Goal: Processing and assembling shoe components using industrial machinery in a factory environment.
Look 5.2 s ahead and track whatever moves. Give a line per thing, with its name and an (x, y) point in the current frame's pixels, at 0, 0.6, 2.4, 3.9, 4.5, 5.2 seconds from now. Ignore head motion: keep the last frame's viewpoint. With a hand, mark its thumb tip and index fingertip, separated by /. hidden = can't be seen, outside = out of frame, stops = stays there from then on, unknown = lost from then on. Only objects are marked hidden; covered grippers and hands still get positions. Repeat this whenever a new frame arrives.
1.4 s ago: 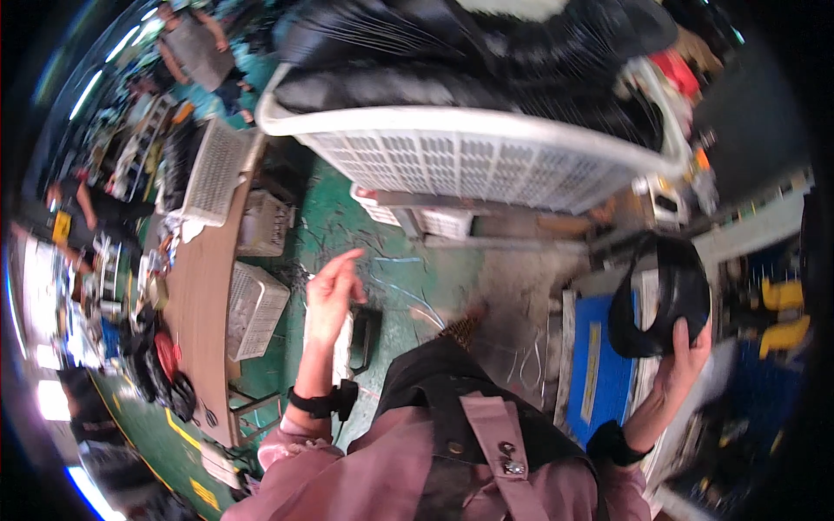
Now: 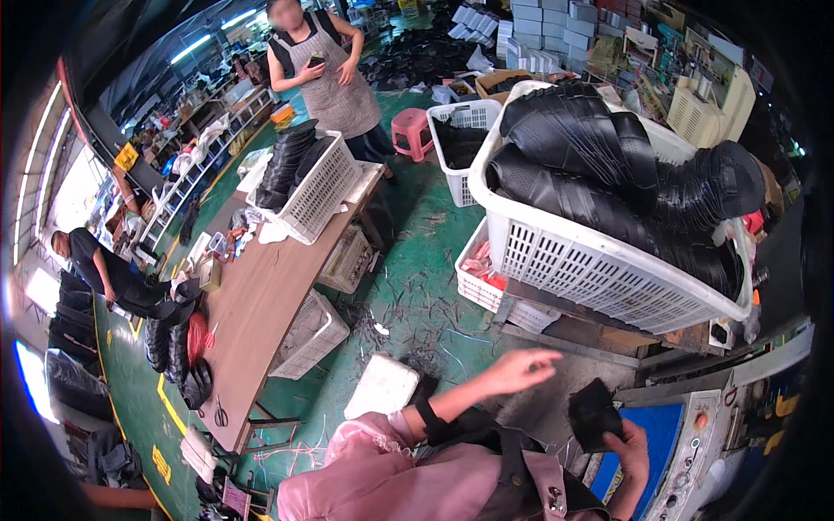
black leather shoe upper: (596, 414) (564, 457) outside outside outside outside
left hand: (552, 373)/(559, 354) (557, 444)/(558, 441) unknown
right hand: (603, 438)/(605, 427) (577, 472)/(570, 462) outside outside outside outside

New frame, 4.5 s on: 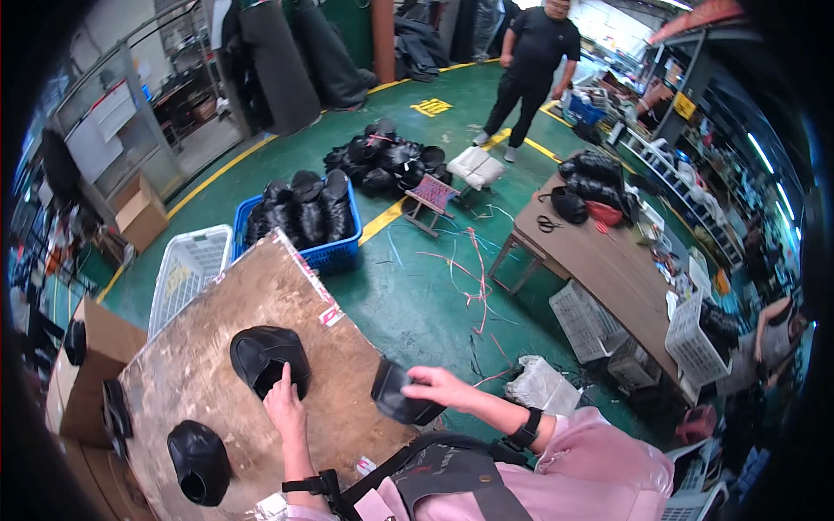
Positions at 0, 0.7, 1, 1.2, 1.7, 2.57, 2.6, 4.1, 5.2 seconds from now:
black leather shoe upper: (404, 393) outside hidden hidden hidden hidden hidden hidden hidden
left hand: (299, 393)/(289, 369) outside outside unknown
right hand: (405, 393)/(403, 386) outside/(366, 516) outside unknown

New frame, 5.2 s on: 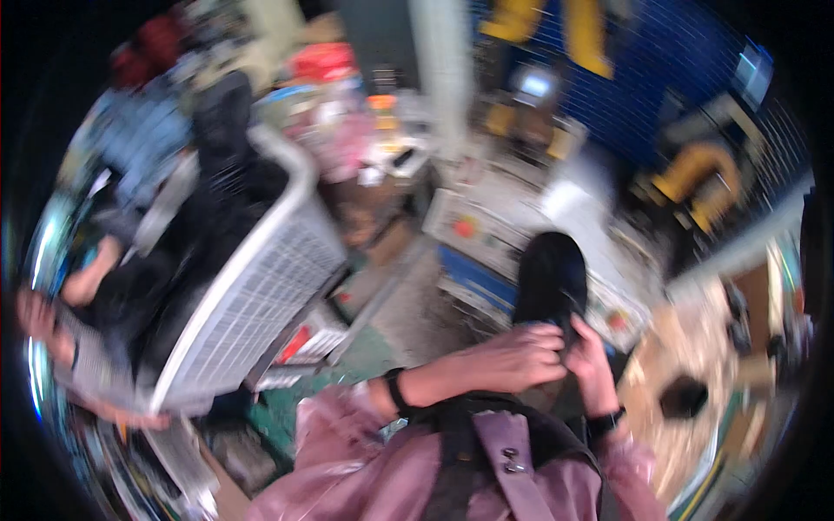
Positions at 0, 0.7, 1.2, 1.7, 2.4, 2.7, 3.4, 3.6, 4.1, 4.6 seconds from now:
black leather shoe upper: (550, 287) (687, 399) (695, 410) (689, 403) stops
black leather shoe upper: hidden hidden hidden hidden (131, 270) (137, 249) (401, 293) (500, 212) (546, 123) (552, 118)
left hand: (552, 379)/(566, 369) (620, 421)/(631, 422) (687, 400)/(698, 404) (601, 382)/(616, 375) (189, 336)/(176, 320) (199, 330)/(189, 317) (394, 271)/(411, 258) (474, 196)/(480, 193) (518, 47)/(534, 57) (546, 64)/(555, 75)
right hand: (587, 318)/(572, 314) (665, 434)/(670, 411) (645, 480)/(645, 467) (621, 407)/(615, 397) (181, 236)/(181, 233) (131, 270)/(138, 265) (438, 302)/(422, 286) (529, 235)/(520, 222) (576, 91)/(565, 91) (570, 180)/(547, 171)

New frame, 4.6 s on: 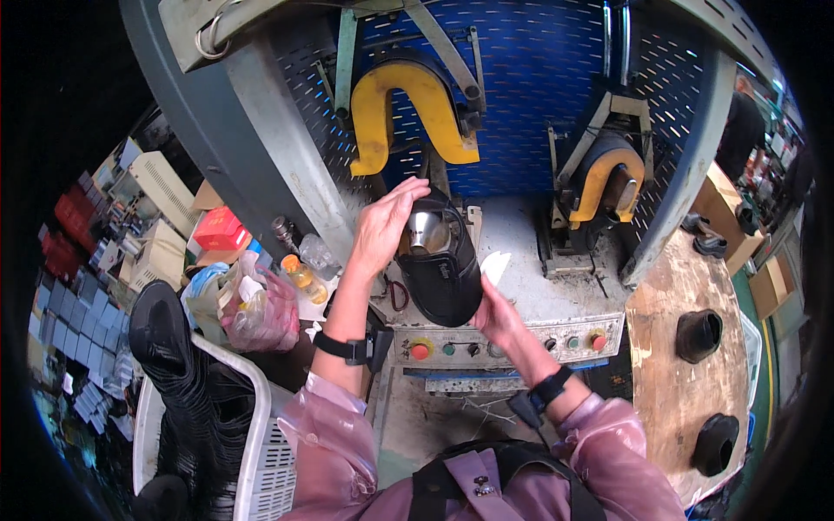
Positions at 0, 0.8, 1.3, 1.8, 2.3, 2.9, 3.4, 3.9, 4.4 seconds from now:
black leather shoe upper: (597, 224) (597, 224) (597, 224) (597, 224) (597, 224) (600, 219) (631, 379) (698, 415) (733, 448)
black leather shoe upper: (439, 264) (453, 236) (474, 238) (453, 194) (424, 234) (438, 231) stops
left hand: (410, 194)/(423, 192) (386, 267)/(407, 242) (381, 311)/(402, 301) (383, 333)/(406, 329) (471, 324)/(479, 319) (593, 254)/(598, 241) (641, 431)/(660, 425) (644, 464)/(659, 459) (706, 468)/(714, 468)
right hand: (482, 271)/(459, 273) (460, 255)/(467, 254) (458, 250)/(467, 247) (455, 235)/(460, 234) (449, 256)/(451, 255) (647, 333)/(639, 330) (659, 386)/(639, 377) (696, 448)/(702, 427) (722, 488)/(723, 486)

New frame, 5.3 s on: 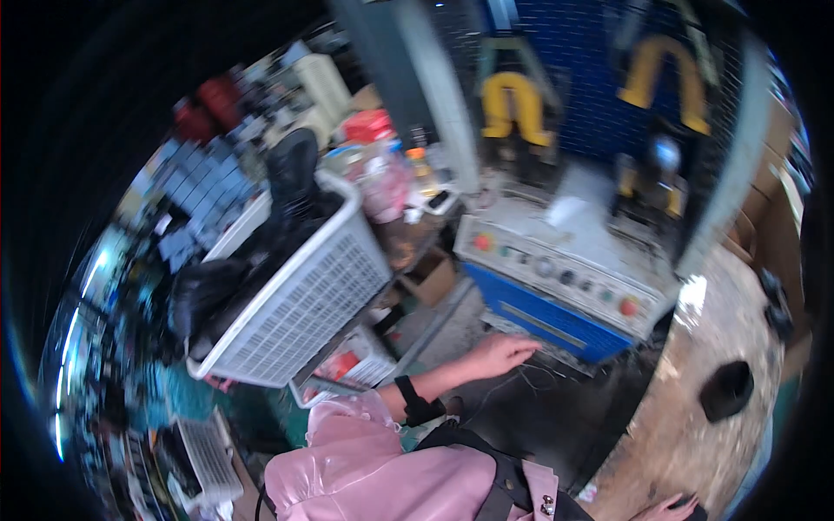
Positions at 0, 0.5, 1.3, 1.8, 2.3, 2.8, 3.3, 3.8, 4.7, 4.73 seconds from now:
black leather shoe upper: hidden (195, 269) (242, 177) (491, 261) (651, 186) (640, 221) (658, 226) (656, 223) (689, 254) (691, 248)
left hand: (527, 357)/(537, 348) (202, 282)/(201, 274) (244, 200)/(244, 195) (489, 245)/(500, 255) (638, 121)/(644, 123) (671, 116)/(674, 136) (676, 137)/(677, 148) (669, 180)/(677, 164) (517, 213)/(529, 224) (502, 206)/(516, 218)
right hand: (686, 487)/(697, 492) (505, 275)/(502, 267) (337, 216)/(335, 190) (509, 285)/(512, 272) (694, 175)/(687, 176) (681, 182)/(676, 182) (676, 275)/(661, 261) (659, 253)/(644, 262) (656, 243)/(660, 248) (660, 232)/(665, 237)

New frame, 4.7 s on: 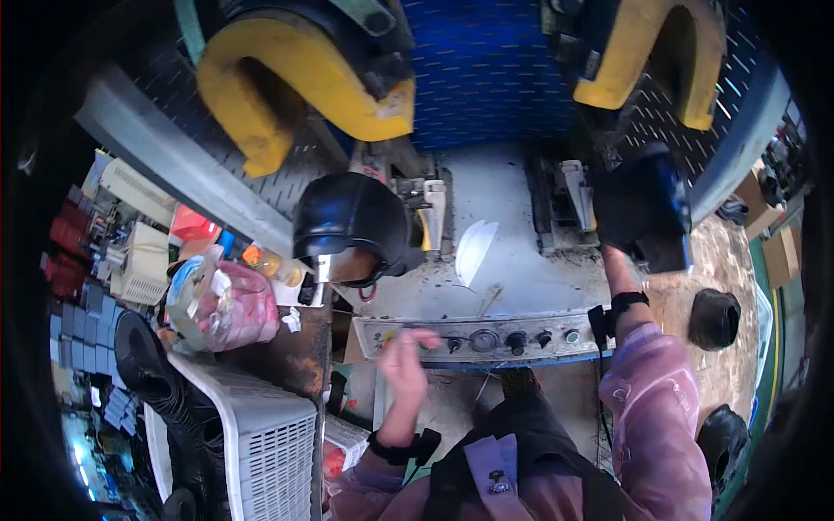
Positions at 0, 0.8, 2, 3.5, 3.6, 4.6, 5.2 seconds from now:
black leather shoe upper: (352, 227) (367, 212) (689, 395) (718, 320) stops
black leather shoe upper: (644, 208) (601, 175) (603, 191) stops
left hand: (409, 325)/(435, 328) (327, 245)/(319, 213) (630, 486)/(651, 479) (609, 398)/(619, 384) (593, 404)/(602, 389) outside (166, 495)/(165, 492)
right hand: (602, 202)/(607, 203) (604, 207)/(597, 211) (694, 451)/(700, 430) (632, 431)/(626, 422) (627, 428)/(621, 420) (423, 418)/(419, 410) (328, 466)/(310, 445)

